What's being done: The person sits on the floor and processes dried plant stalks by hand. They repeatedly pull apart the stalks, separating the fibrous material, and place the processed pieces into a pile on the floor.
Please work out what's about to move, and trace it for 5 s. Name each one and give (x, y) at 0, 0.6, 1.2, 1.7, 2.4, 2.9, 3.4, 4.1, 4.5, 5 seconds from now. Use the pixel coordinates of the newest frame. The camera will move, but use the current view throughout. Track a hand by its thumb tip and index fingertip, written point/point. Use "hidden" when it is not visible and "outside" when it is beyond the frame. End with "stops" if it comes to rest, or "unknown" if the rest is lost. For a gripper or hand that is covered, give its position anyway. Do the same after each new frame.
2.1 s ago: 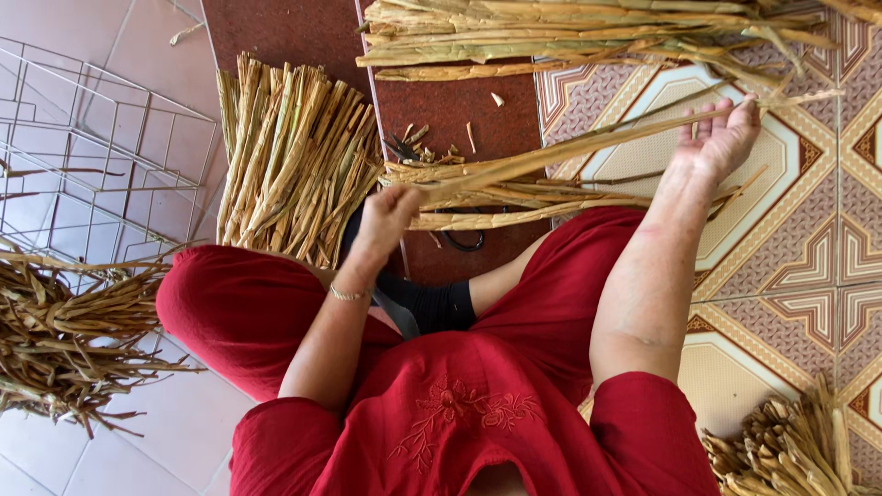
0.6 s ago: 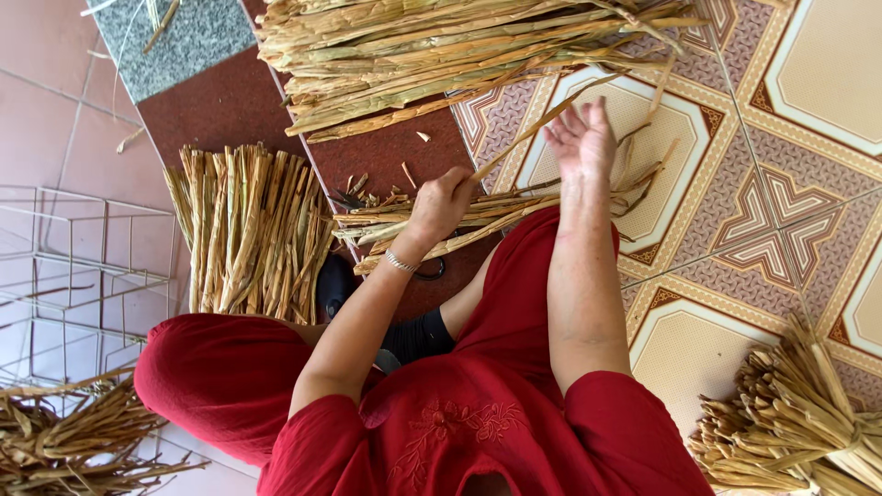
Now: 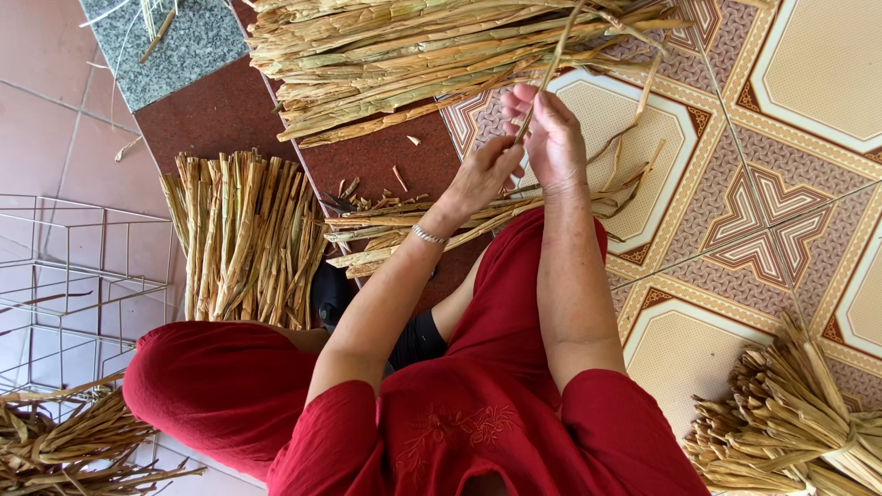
dried plant stalk: (524, 127) (525, 174) (506, 217) (520, 215) (482, 147) hidden hidden hidden hidden hidden
dried plant stalk: hidden hidden hidden hidden hidden hidden (504, 196) (489, 157) (520, 135) (542, 117)
left hand: (518, 150)/(520, 148) (508, 192)/(510, 217) (451, 277)/(455, 302) (413, 335)/(419, 357) (306, 215)/(303, 219) (273, 90)/(240, 61) (460, 208)/(458, 203) (448, 193)/(445, 185) (509, 162)/(500, 146) (533, 129)/(530, 139)
right hand: (541, 95)/(523, 91) (584, 94)/(567, 92) (593, 108)/(585, 100) (618, 116)/(607, 101) (640, 70)/(626, 65) outside (632, 97)/(626, 90) (540, 92)/(531, 97) (556, 87)/(554, 88) (559, 87)/(545, 91)

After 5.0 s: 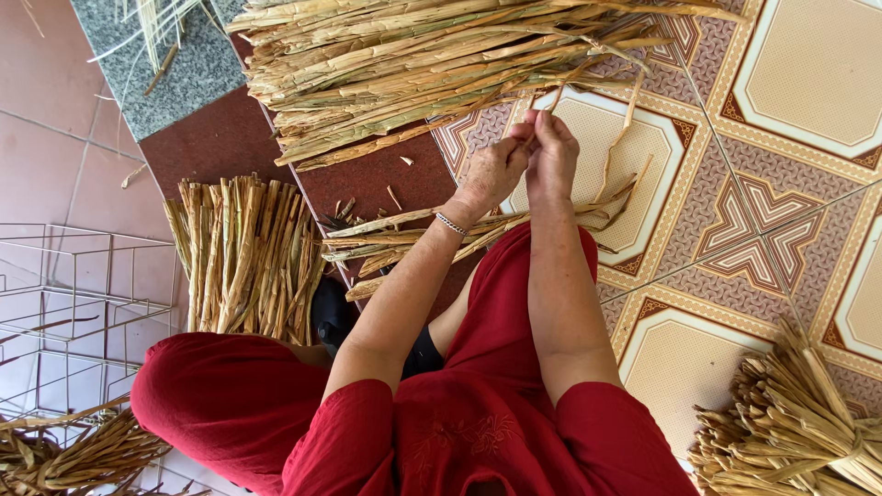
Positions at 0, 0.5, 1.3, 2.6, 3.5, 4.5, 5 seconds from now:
dried plant stalk: (529, 141) (525, 181) (531, 200) hidden hidden hidden hidden
dried plant stalk: hidden hidden hidden hidden (493, 207) (495, 158) (529, 142)
left hand: (521, 152)/(518, 161) (500, 203)/(499, 209) (434, 300)/(430, 309) (272, 93)/(244, 76) (463, 206)/(462, 196) (469, 201)/(462, 183) (517, 154)/(520, 168)
right hand: (544, 113)/(531, 117) (583, 102)/(570, 106) (611, 105)/(605, 109) (604, 3)/(594, 10) (580, 98)/(573, 98) (542, 104)/(533, 102) (551, 102)/(538, 111)

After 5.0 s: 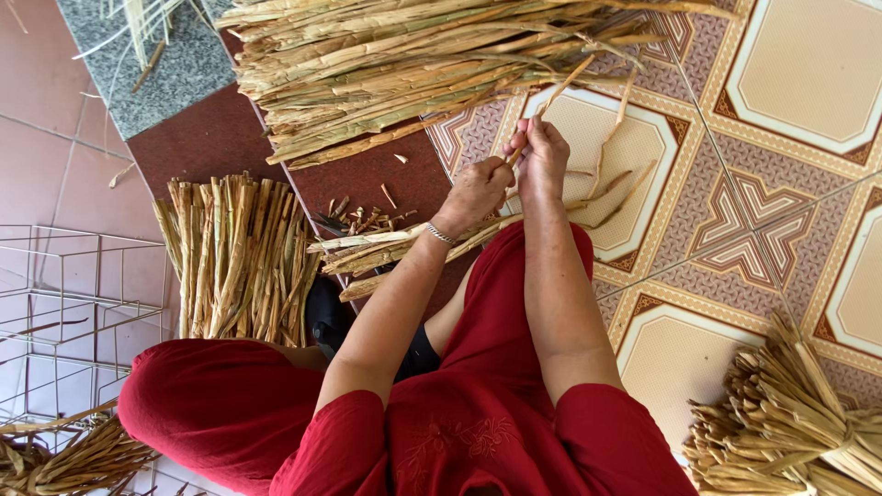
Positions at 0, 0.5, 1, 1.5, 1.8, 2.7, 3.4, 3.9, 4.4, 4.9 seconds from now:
dried plant stalk: (515, 156) (512, 192) (506, 214) (466, 217) (461, 216) (482, 212) hidden hidden hidden hidden
dried plant stalk: hidden hidden hidden hidden hidden hidden (458, 244) (465, 211) (464, 181) (488, 165)
left hand: (504, 168)/(507, 182) (487, 221)/(487, 242) (455, 265)/(457, 288) (423, 279)/(428, 300) (444, 245)/(449, 262) (424, 286)/(433, 278) (265, 127)/(209, 116) (451, 221)/(443, 211) (452, 201)/(447, 191) (481, 177)/(486, 197)
right hand: (537, 115)/(524, 125) (570, 116)/(554, 125) (591, 118)/(575, 122) (591, 99)/(569, 104) (507, 132)/(494, 139) (545, 122)/(532, 124) (535, 18)/(526, 24) (577, 100)/(566, 98) (517, 115)/(503, 120) (513, 108)/(496, 122)

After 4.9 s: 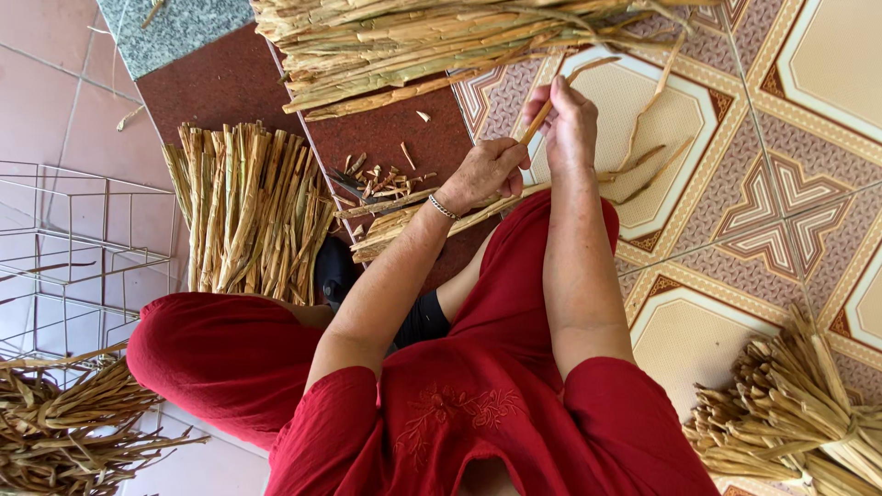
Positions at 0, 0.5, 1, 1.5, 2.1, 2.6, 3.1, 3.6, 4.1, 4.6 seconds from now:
dried plant stalk: (528, 136) (523, 171) (526, 168) (491, 107) hidden hidden hidden hidden hidden hidden
dried plant stalk: hidden hidden hidden hidden hidden (492, 158) (461, 101) (498, 118) (523, 122) (509, 155)
left hand: (519, 149)/(522, 171) (476, 219)/(478, 245) (419, 273)/(429, 289) (345, 162)/(348, 149) (362, 88)/(368, 81) (471, 152)/(465, 154) (425, 129)/(423, 126) (484, 143)/(485, 139) (515, 130)/(519, 152) (486, 178)/(491, 197)
right hand: (561, 77)/(540, 91) (615, 71)/(591, 75) (629, 68)/(608, 70) (646, 43)/(622, 45) (607, 2)/(592, 2) (598, 40)/(581, 50) (532, 58)/(520, 60) (540, 55)/(514, 68) (567, 55)/(544, 74) (595, 51)/(571, 63)

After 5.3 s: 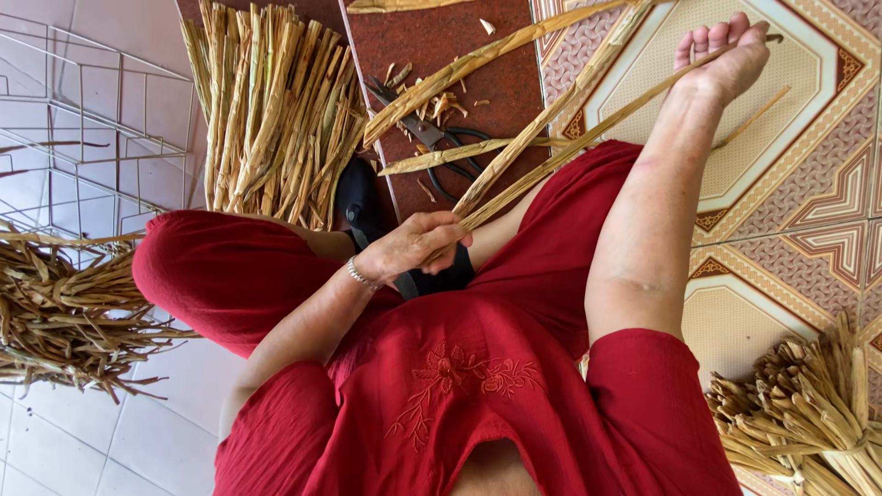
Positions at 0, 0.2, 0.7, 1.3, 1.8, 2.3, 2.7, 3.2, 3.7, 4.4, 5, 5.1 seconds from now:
dried plant stalk: (595, 131) (586, 85) hidden hidden hidden hidden hidden hidden hidden hidden hidden hidden
curved golden dried stalk: (503, 45) (503, 45) (503, 45) (537, 58) (546, 69) (584, 57) (589, 90) (574, 116) (582, 133) (584, 113) outside outside
left hand: (457, 228)/(463, 247) (418, 197)/(420, 182) outside (481, 72)/(476, 59) (504, 96)/(497, 97) (572, 68)/(580, 84) (573, 105)/(572, 133) (519, 182)/(517, 203) (473, 241)/(476, 260) (429, 219)/(437, 221) outside outside
right hand: (769, 24)/(737, 19) (782, 8)/(731, 2) outside (641, 1)/(619, 22) (623, 14)/(593, 44) (631, 10)/(611, 9) (658, 7)/(638, 10) (677, 9)/(657, 14) (711, 8)/(699, 15) (741, 9)/(721, 9) outside outside

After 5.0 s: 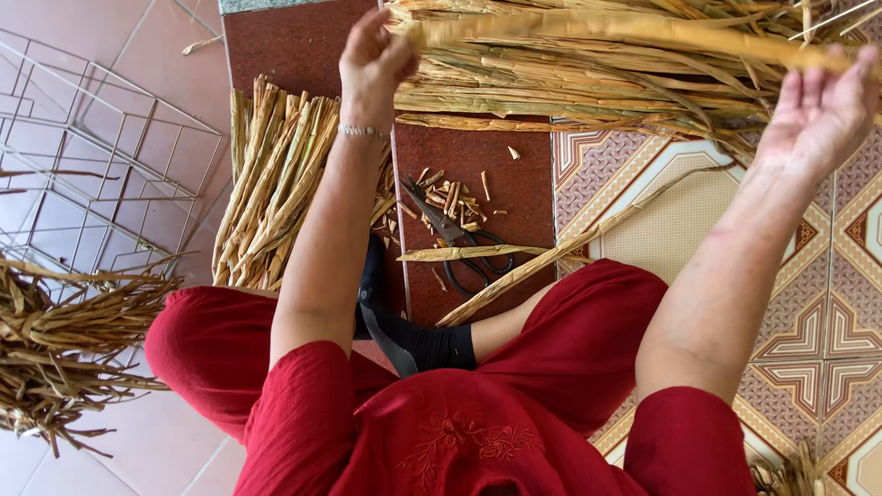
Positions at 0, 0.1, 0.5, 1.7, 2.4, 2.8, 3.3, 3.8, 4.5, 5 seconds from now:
wide pale dried stalk: (586, 237) (586, 237) (599, 223) (654, 159) (626, 192) (612, 204) (622, 204) (596, 138) hidden hidden
thin pointed dried stalk: (582, 259) (582, 259) (582, 259) (582, 259) (582, 259) (582, 259) (582, 259) (582, 259) (582, 259) (589, 184)
left hand: (409, 36)/(389, 9) (414, 40)/(368, 1) (558, 226)/(547, 217) (622, 170)/(614, 192) (589, 211)/(583, 232) (551, 246)/(546, 267) (493, 281)/(501, 293) (433, 171)/(430, 172) (430, 52)/(428, 30) (531, 191)/(527, 167)
right hand: (866, 65)/(858, 56) (848, 61)/(826, 62) (770, 132)/(761, 127) (675, 124)/(653, 127) (698, 128)/(682, 127) (699, 127)/(684, 129) (723, 139)/(703, 136) (745, 117)/(720, 117) (538, 183)/(542, 166) (552, 174)/(552, 170)

